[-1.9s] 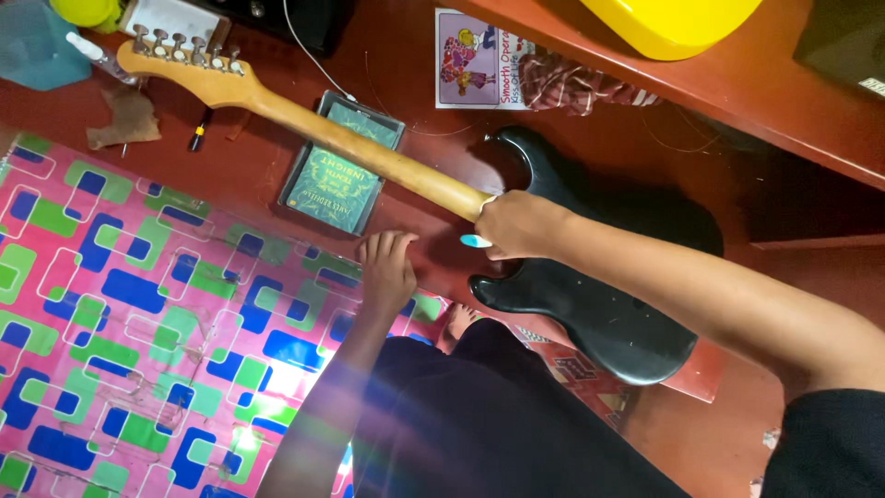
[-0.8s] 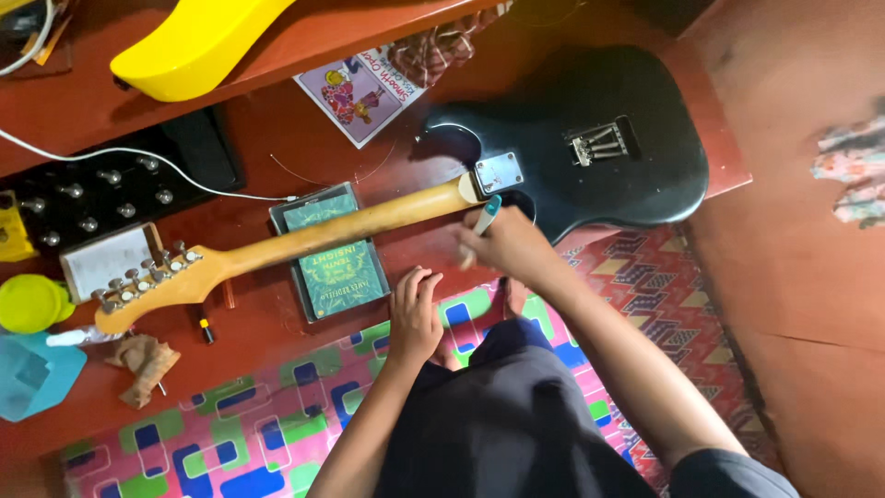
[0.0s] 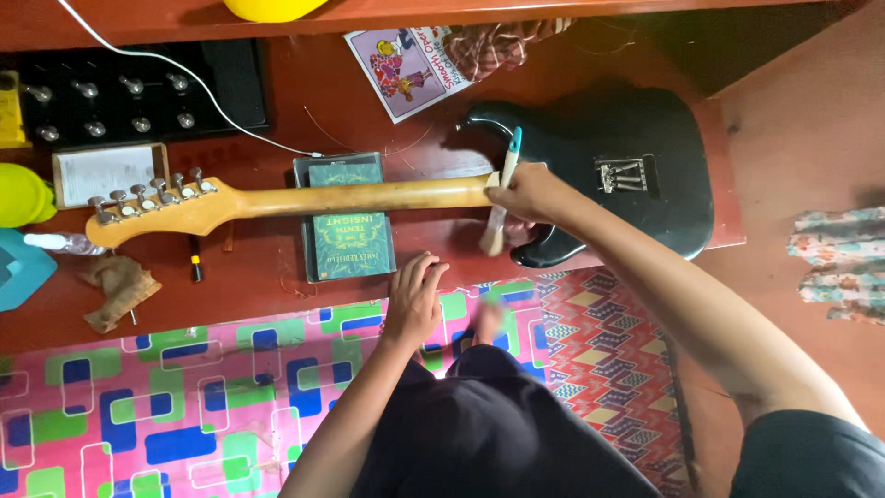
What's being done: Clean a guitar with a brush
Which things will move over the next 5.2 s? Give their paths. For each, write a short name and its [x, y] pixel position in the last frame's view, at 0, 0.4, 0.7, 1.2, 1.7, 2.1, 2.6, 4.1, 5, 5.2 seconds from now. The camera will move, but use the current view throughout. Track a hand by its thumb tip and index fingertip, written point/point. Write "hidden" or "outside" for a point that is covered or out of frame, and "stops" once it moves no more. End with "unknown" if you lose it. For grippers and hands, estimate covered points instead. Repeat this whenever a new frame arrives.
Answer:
white paintbrush with teal tip: [503, 190] [482, 215] [513, 302] [576, 307] [515, 232] [498, 221] [485, 256] [546, 316] [787, 261] [774, 208]
left hand: [431, 290]/[445, 268] [431, 292]/[444, 269] [433, 293]/[444, 268] [438, 294]/[447, 270] [444, 292]/[448, 270] [446, 294]/[447, 269] [443, 292]/[448, 269] [436, 305]/[453, 272] [548, 262]/[537, 242] [550, 250]/[537, 233]
right hand: [490, 203]/[508, 212] [470, 238]/[498, 238] [524, 281]/[533, 292] [578, 283]/[584, 299] [504, 235]/[510, 228] [487, 238]/[504, 233] [503, 256]/[513, 260] [554, 308]/[549, 298] [756, 251]/[754, 245] [760, 203]/[756, 200]

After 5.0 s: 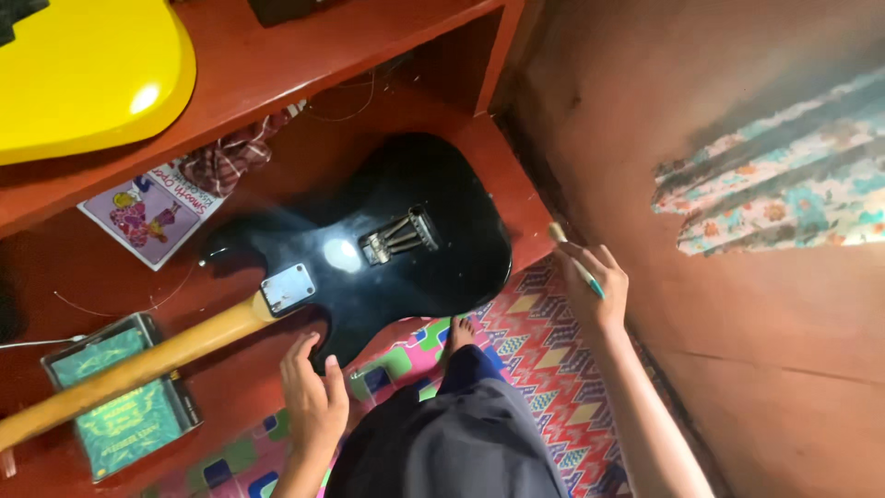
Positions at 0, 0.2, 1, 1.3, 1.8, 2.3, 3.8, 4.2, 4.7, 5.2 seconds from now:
white paintbrush with teal tip: [577, 261] [541, 214] [520, 148] [496, 132] [404, 121] [327, 167] [176, 312] [253, 284] [335, 312] [401, 237]
left hand: [330, 357]/[318, 337] [329, 342]/[317, 326] [318, 351]/[314, 335] [319, 352]/[316, 334] [322, 348]/[319, 331] [328, 347]/[326, 326] [315, 375]/[321, 363] [314, 376]/[325, 368] [315, 331]/[314, 326] [334, 258]/[314, 232]
right hand: [545, 261]/[544, 255] [526, 214]/[524, 210] [498, 151]/[499, 159] [474, 143]/[476, 147] [403, 129]/[391, 127] [313, 163]/[323, 162] [176, 314]/[189, 316] [249, 295]/[241, 298] [326, 312]/[322, 314] [395, 239]/[392, 243]

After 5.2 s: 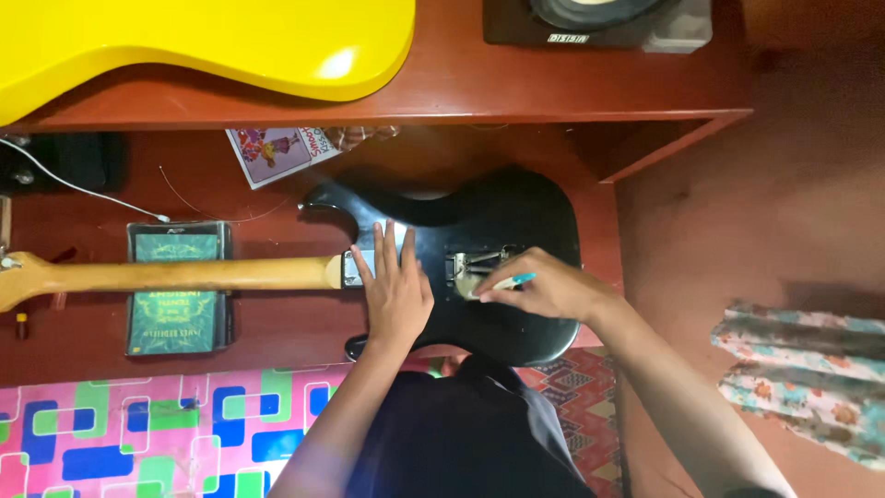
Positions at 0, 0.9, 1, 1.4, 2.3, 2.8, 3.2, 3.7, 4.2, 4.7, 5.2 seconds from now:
white paintbrush with teal tip: [498, 284] [533, 265] [522, 272] [489, 259] [542, 240] [352, 281] [306, 287] [261, 286] [233, 291] [191, 280] [193, 289]
left hand: [417, 263]/[412, 231] [417, 263]/[413, 230] [418, 261]/[415, 228] [418, 262]/[415, 229] [418, 281]/[388, 245] [304, 326]/[280, 299] [220, 319]/[220, 301] [183, 308]/[177, 277] [184, 305]/[168, 262] [180, 311]/[157, 264] [177, 318]/[134, 273]
right hand: [492, 283]/[486, 284] [518, 276]/[510, 273] [511, 281]/[502, 281] [485, 282]/[480, 286] [525, 271]/[513, 267] [360, 291]/[349, 290] [297, 315]/[297, 309] [249, 315]/[243, 310] [224, 314]/[217, 309] [176, 290]/[178, 293] [172, 286]/[175, 292]

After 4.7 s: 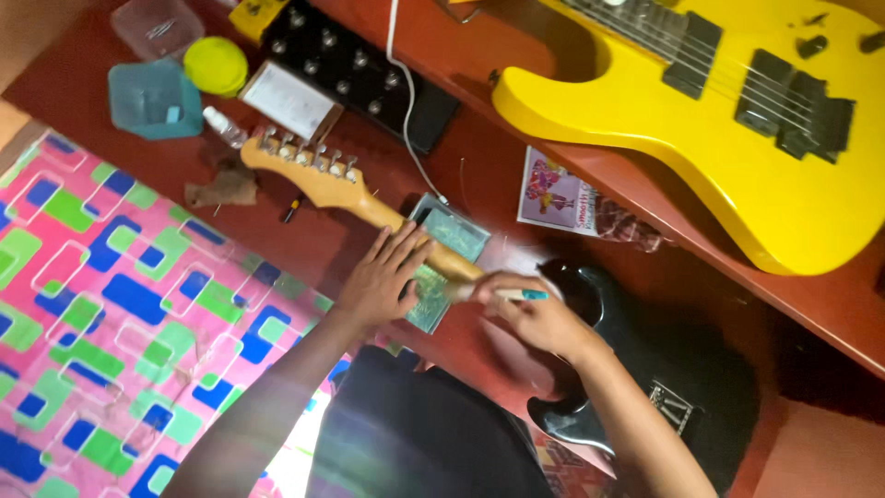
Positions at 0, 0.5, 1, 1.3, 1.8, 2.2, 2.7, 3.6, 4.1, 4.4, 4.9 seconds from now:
white paintbrush with teal tip: [498, 293] [484, 296] [442, 283] [402, 264] [381, 253] [386, 219] [369, 205] [349, 186] [354, 146] [338, 143] [317, 121]
left hand: [413, 283]/[433, 241] [407, 287]/[414, 237] [392, 284]/[394, 230] [368, 267]/[379, 227] [338, 240]/[346, 177] [320, 217]/[317, 159] [320, 211]/[310, 155] [305, 203]/[310, 155] [294, 204]/[305, 151] [296, 207]/[306, 155] [311, 206]/[311, 158]
right hand: [483, 293]/[476, 293] [473, 284]/[463, 286] [437, 268]/[427, 267] [404, 253]/[393, 243] [390, 243]/[381, 230] [363, 221]/[352, 212] [351, 213]/[336, 208] [341, 180]/[331, 178] [338, 143]/[339, 148] [333, 134]/[335, 141] [310, 128]/[309, 117]

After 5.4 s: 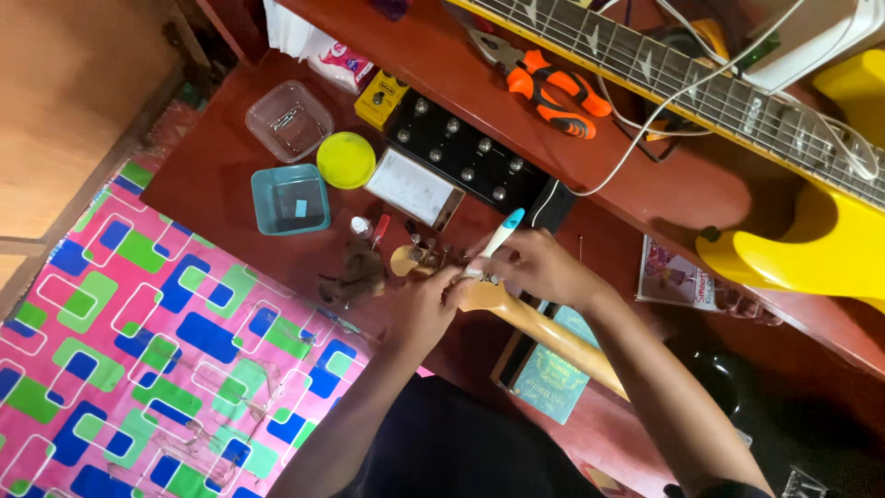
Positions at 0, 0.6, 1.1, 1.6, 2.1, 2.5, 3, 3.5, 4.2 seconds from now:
white paintbrush with teal tip: [492, 245] [505, 222] [495, 223] [495, 231] [473, 213] [456, 242] [443, 231] [433, 248] [440, 226]
black-backed sunburst electric guitar: [733, 434] [733, 434] [733, 434] [733, 434] [719, 431] [724, 429] [721, 427] [709, 438] [703, 432]
left hand: [470, 287]/[463, 276] [429, 285]/[426, 256] [419, 285]/[420, 247] [417, 274]/[420, 239] [421, 240]/[416, 239] [412, 243]/[406, 241] [406, 263]/[397, 253] [412, 263]/[412, 267] [421, 274]/[422, 279]
right hand: [473, 262]/[475, 258] [477, 250]/[477, 249] [476, 247]/[477, 238] [470, 252]/[484, 258] [461, 246]/[475, 251] [452, 259]/[469, 259] [437, 246]/[457, 249] [433, 250]/[450, 249] [425, 240]/[452, 253]

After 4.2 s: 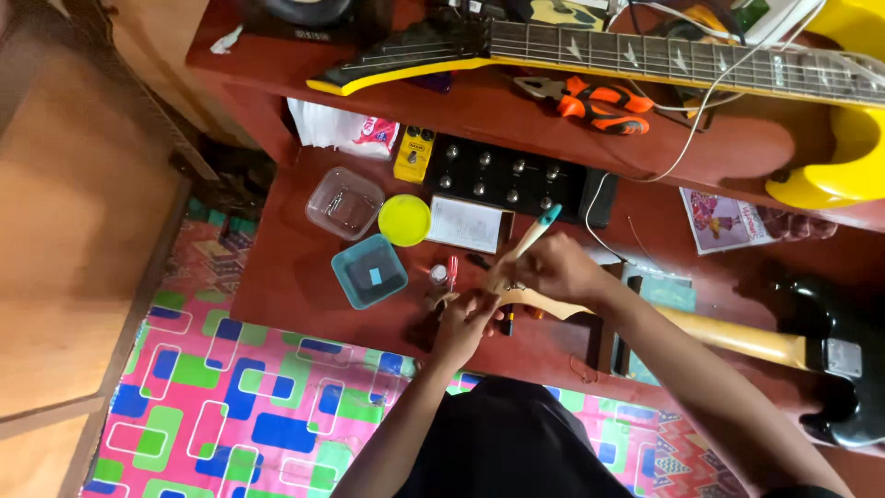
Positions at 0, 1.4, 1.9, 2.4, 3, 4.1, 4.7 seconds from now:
white paintbrush with teal tip: [520, 249] [552, 340] stops
black-backed sunburst electric guitar: [813, 354] [854, 351] [842, 355] outside outside [884, 356] [860, 354]
left hand: [499, 299]/[499, 303] [640, 341]/[650, 327] [688, 339]/[721, 318] [748, 369]/[771, 341] [780, 384]/[750, 350] [714, 347]/[707, 310] [565, 344]/[557, 306]
right hand: [503, 266]/[530, 270] [626, 387]/[622, 375] [793, 416]/[795, 417] outside outside [801, 303]/[792, 276] [663, 352]/[688, 304]

